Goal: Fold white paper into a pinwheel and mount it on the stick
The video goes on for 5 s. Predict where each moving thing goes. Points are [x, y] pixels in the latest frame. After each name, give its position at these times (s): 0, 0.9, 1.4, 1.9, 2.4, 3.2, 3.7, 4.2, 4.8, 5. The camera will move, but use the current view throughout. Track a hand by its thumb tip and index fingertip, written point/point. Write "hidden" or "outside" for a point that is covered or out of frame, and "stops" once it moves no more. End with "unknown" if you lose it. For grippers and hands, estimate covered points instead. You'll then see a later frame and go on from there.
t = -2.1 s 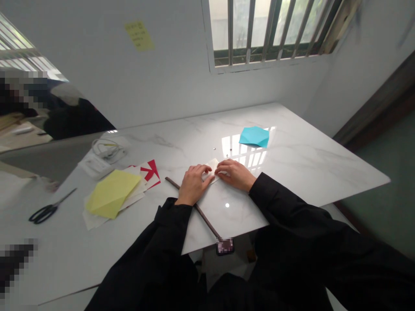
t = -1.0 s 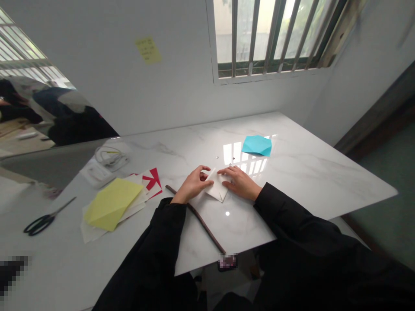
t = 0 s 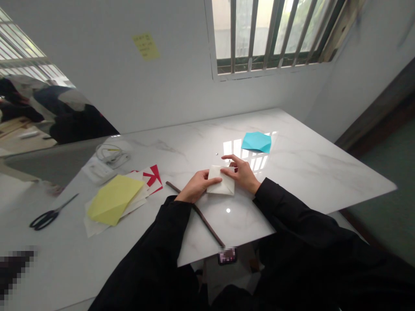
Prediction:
folded white paper: [221, 180] [218, 176] [218, 177] [208, 166] [201, 164] [195, 162] [202, 165] stops
left hand: [223, 179]/[224, 175] [222, 175]/[221, 169] [223, 177]/[221, 171] [213, 166]/[211, 161] [204, 162]/[200, 156] [196, 161]/[191, 158] [205, 164]/[200, 161] stops
right hand: [222, 169]/[221, 160] [222, 164]/[231, 169] [226, 159]/[231, 166] [219, 172]/[225, 179] [234, 154]/[232, 160] [230, 161]/[228, 162] [232, 160]/[230, 160] [233, 159]/[232, 158] stops

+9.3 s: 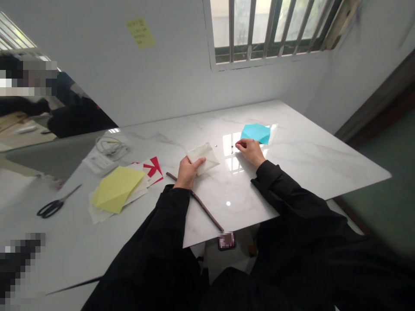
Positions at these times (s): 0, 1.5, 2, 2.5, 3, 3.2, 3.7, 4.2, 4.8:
folded white paper: [204, 158] [204, 158] [206, 158] [209, 161] stops
small metal pin: [236, 145] [230, 149] [227, 150] [221, 160] [219, 161] [218, 161] [218, 160] [216, 161] hidden
left hand: [207, 158]/[202, 153] [207, 158]/[203, 153] [209, 158]/[204, 152] [213, 160]/[207, 152] [214, 162]/[209, 153] [214, 161]/[210, 154] stops
right hand: [237, 146]/[235, 147] [230, 150]/[232, 151] [226, 148]/[229, 147] [220, 161]/[222, 161] [218, 161]/[220, 161] [218, 161]/[220, 161] [218, 160]/[220, 161] [216, 162]/[218, 162] [215, 162]/[217, 162]

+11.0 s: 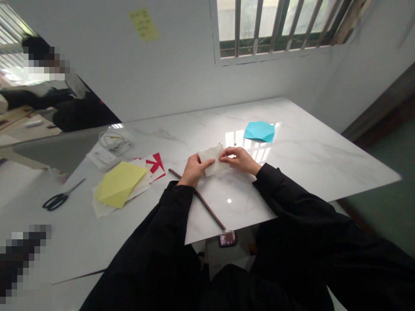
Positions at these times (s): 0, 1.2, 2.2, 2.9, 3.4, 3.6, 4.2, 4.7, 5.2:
right hand: [219, 160]/[220, 161] [218, 160]/[218, 161] [218, 161]/[219, 162] [218, 160]/[220, 162] [218, 159]/[220, 161] [217, 158]/[219, 160] [216, 156]/[224, 154] [214, 158]/[217, 153] [215, 158]/[225, 145]

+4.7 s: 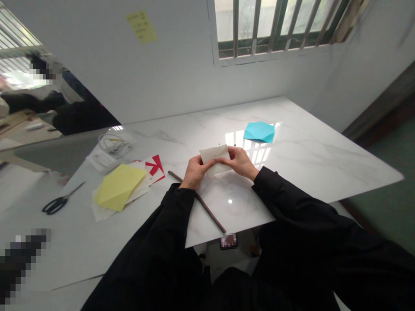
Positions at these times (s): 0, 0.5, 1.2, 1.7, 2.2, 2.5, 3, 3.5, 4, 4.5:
right hand: [214, 159]/[217, 155] [215, 159]/[225, 146] [219, 156]/[219, 158] [218, 159]/[218, 160] [217, 159]/[218, 161] [218, 159]/[218, 161] [219, 159]/[218, 160] [219, 159]/[219, 161] [217, 157]/[224, 153] [217, 158]/[218, 155]

